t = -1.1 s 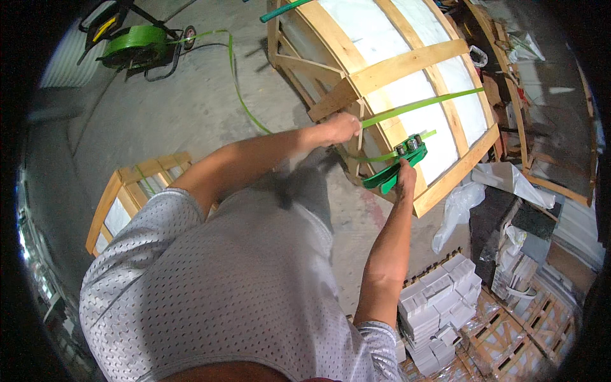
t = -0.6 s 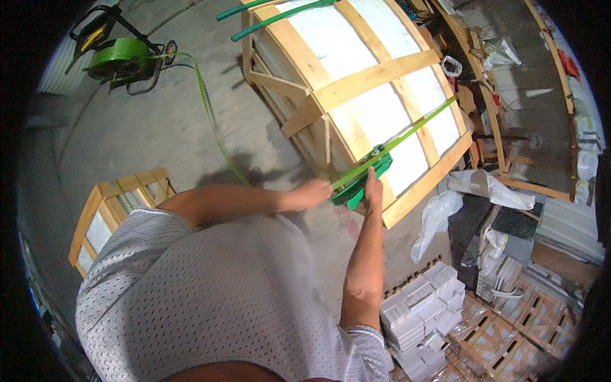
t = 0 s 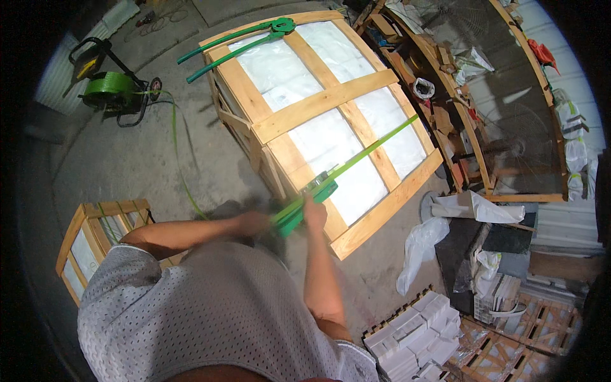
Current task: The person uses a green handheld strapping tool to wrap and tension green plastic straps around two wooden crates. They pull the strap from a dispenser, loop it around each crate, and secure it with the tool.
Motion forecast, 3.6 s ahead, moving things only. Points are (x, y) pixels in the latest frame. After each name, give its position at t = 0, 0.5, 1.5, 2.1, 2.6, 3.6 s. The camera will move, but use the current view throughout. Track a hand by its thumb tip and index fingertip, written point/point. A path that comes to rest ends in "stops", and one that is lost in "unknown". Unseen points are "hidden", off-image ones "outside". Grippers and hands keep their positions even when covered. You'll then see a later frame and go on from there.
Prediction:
green plastic strap: (298, 203) (330, 178) (317, 173) stops
left hand: (271, 227)/(266, 231) (303, 202)/(299, 203) (294, 189)/(305, 179) (300, 187)/(309, 182) stops
right hand: (307, 193)/(310, 208) (308, 192)/(311, 211) (320, 196)/(324, 207) (320, 194)/(321, 208) (325, 193)/(327, 204) (321, 196)/(331, 210)

